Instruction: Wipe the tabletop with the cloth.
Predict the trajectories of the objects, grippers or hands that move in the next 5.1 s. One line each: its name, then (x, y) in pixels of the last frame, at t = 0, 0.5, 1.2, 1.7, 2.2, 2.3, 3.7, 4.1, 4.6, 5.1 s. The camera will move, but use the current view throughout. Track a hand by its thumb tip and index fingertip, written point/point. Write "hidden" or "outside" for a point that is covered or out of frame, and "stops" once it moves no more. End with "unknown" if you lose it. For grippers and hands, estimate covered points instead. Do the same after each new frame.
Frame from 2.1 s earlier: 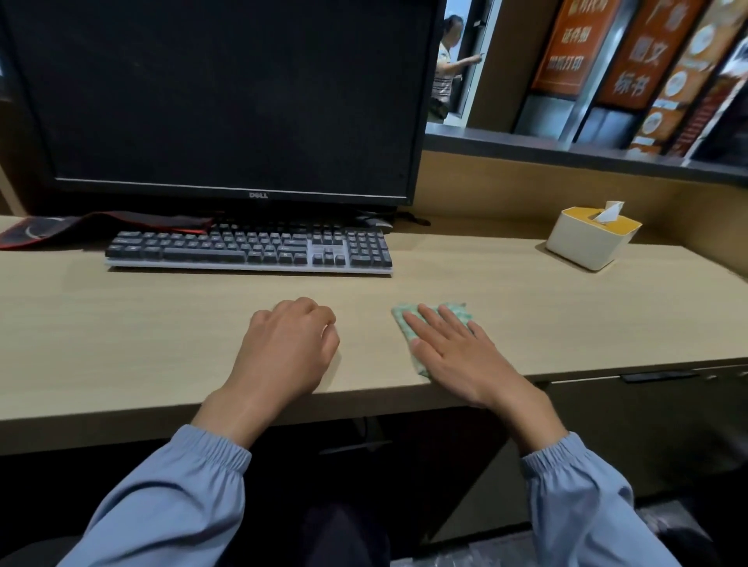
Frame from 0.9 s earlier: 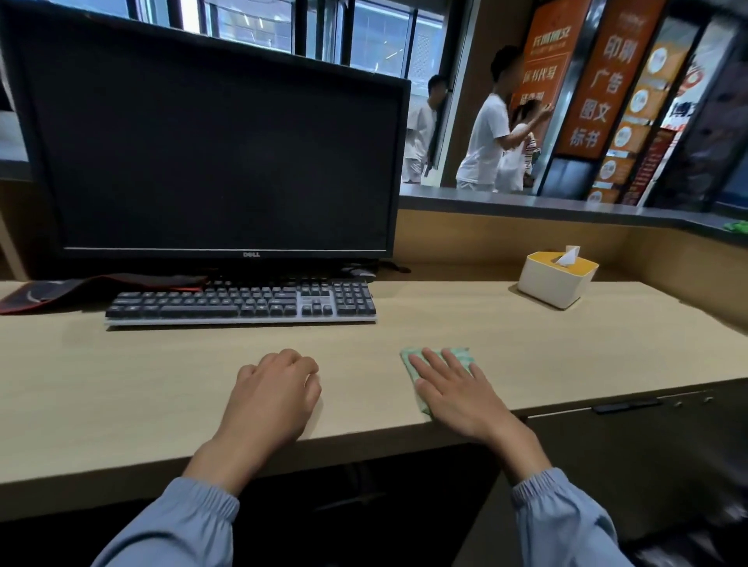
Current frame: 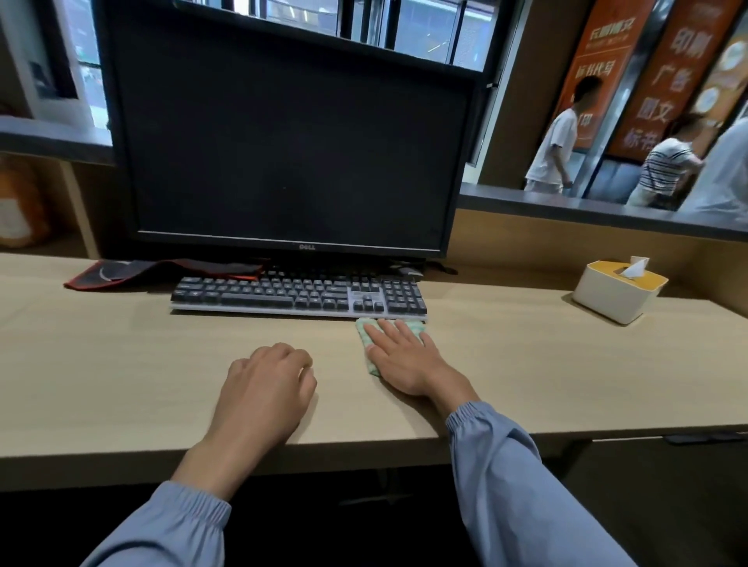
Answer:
green patterned cloth: (392, 343) (351, 353) (324, 357) (332, 345) (229, 356) (272, 339) (149, 343) (49, 398) (116, 302) (88, 304)
left hand: (306, 365)/(309, 360) (271, 367)/(275, 362) (161, 375)/(166, 373) (103, 371)/(109, 373) (70, 374)/(79, 373) (59, 377)/(67, 378) outside outside outside outside
right hand: (372, 343)/(367, 320) (326, 357)/(322, 331) (296, 363)/(295, 335) (311, 350)/(309, 325) (201, 363)/(199, 335) (247, 346)/(247, 320) (127, 347)/(122, 324) (17, 410)/outside (83, 307)/(91, 289) (51, 308)/(55, 291)

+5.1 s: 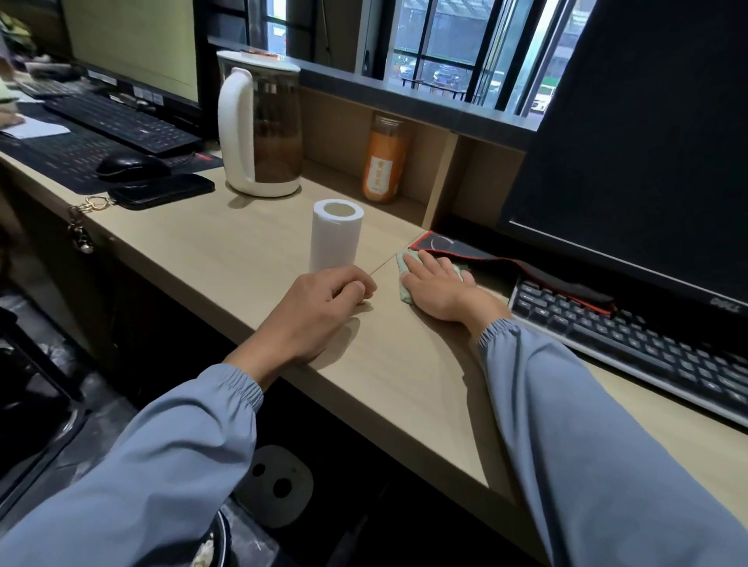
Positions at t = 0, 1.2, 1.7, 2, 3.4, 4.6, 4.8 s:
green patterned cloth: (428, 276) (378, 362) (396, 385) (366, 366) (636, 534) outside outside
left hand: (354, 280)/(374, 291) (329, 264)/(362, 279) (333, 266)/(363, 283) (325, 267)/(358, 284) (554, 423)/(547, 416) outside outside
right hand: (406, 272)/(405, 254) (327, 384)/(317, 331) (347, 403)/(356, 342) (329, 378)/(334, 330) outside/(582, 480) outside outside

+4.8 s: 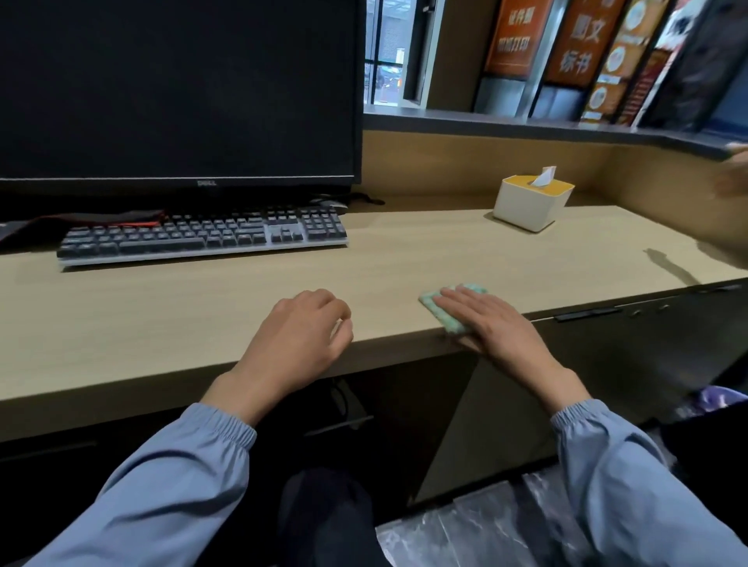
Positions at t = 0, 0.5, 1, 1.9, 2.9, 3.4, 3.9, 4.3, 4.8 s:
green patterned cloth: (456, 307) (464, 312) (426, 265) (386, 219) (266, 314) (18, 340) (249, 284) (259, 280) (47, 304)
left hand: (346, 320)/(344, 323) (359, 307)/(351, 313) (324, 282)/(313, 276) (296, 258)/(295, 272) (46, 339)/(67, 328) outside (38, 359)/(45, 344) outside outside
right hand: (451, 340)/(439, 297) (459, 309)/(441, 290) (409, 259)/(403, 245) (373, 209)/(377, 207) (242, 318)/(227, 294) outside (223, 282)/(221, 262) (234, 280)/(230, 259) (5, 309)/outside

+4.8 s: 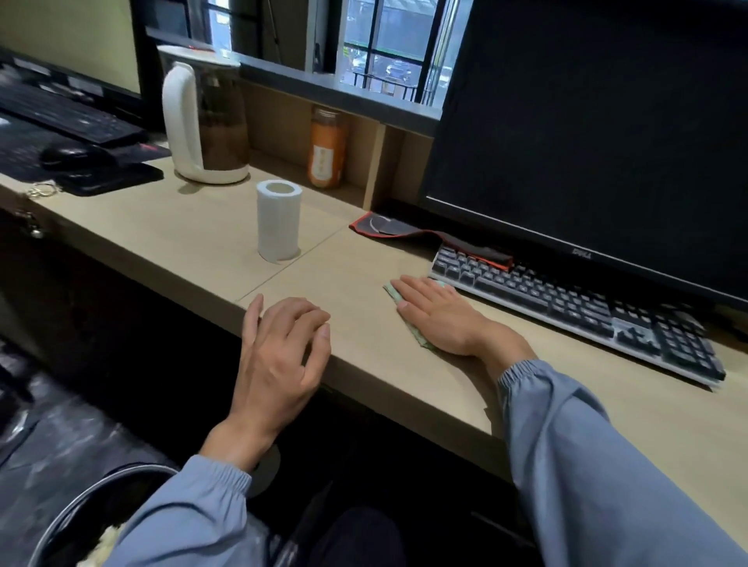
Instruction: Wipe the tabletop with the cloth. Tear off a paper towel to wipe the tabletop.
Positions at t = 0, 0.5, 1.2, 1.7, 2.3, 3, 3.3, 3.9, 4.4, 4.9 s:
green patterned cloth: (418, 307) (368, 266) (314, 295) (297, 311) (482, 403) outside outside outside outside outside
left hand: (317, 328)/(321, 322) (262, 303)/(263, 290) (236, 346)/(232, 301) (213, 378)/(214, 331) (372, 423)/(389, 376) (596, 510)/(609, 464) (689, 519)/(699, 484) outside outside outside
right hand: (400, 301)/(393, 278) (348, 260)/(346, 244) (290, 292)/(284, 269) (266, 326)/(260, 285) (469, 427)/(440, 370) outside outside outside outside outside

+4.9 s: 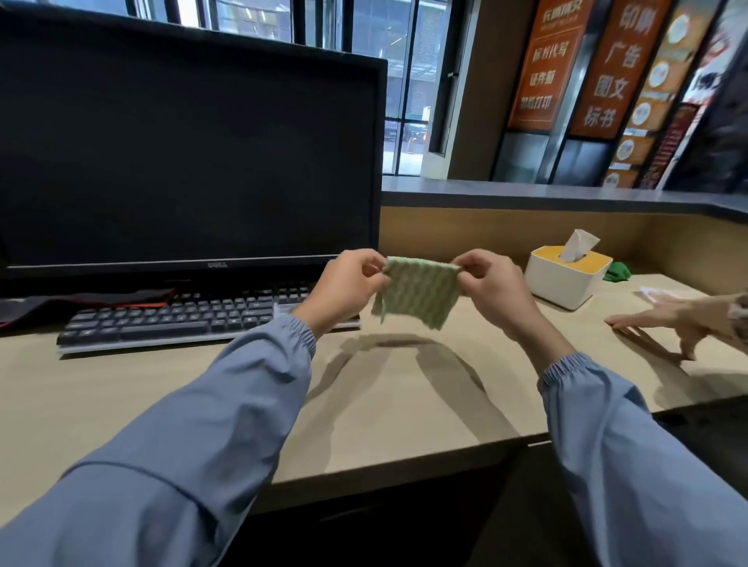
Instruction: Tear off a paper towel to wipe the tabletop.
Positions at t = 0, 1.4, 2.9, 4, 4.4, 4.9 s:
green patterned cloth: (417, 291) (395, 293) hidden hidden hidden hidden
left hand: (385, 277)/(388, 275) (359, 306)/(357, 288) outside outside outside outside
right hand: (464, 277)/(451, 274) (381, 302)/(379, 289) outside outside outside outside

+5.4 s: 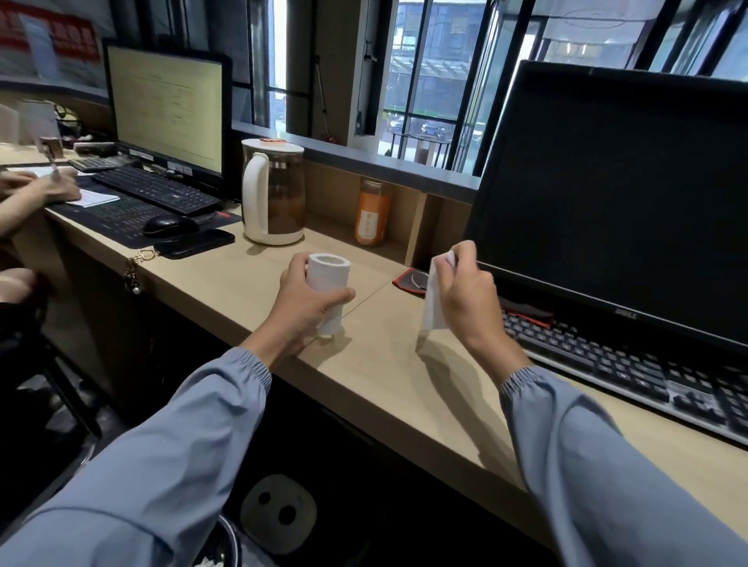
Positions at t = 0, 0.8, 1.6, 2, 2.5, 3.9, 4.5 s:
white paper towel sheet: (436, 297) (326, 345) (354, 325) (363, 312) (388, 285) (395, 305) (391, 307)
left hand: (354, 289)/(322, 259) (335, 298)/(312, 275) (336, 304)/(309, 277) (336, 309)/(310, 278) (337, 312)/(311, 278) (346, 315)/(302, 262) (347, 309)/(304, 263)
right hand: (444, 255)/(448, 263) (312, 371)/(298, 352) (358, 339)/(346, 337) (360, 326)/(353, 327) (395, 297)/(385, 290) (397, 314)/(382, 304) (392, 316)/(384, 312)

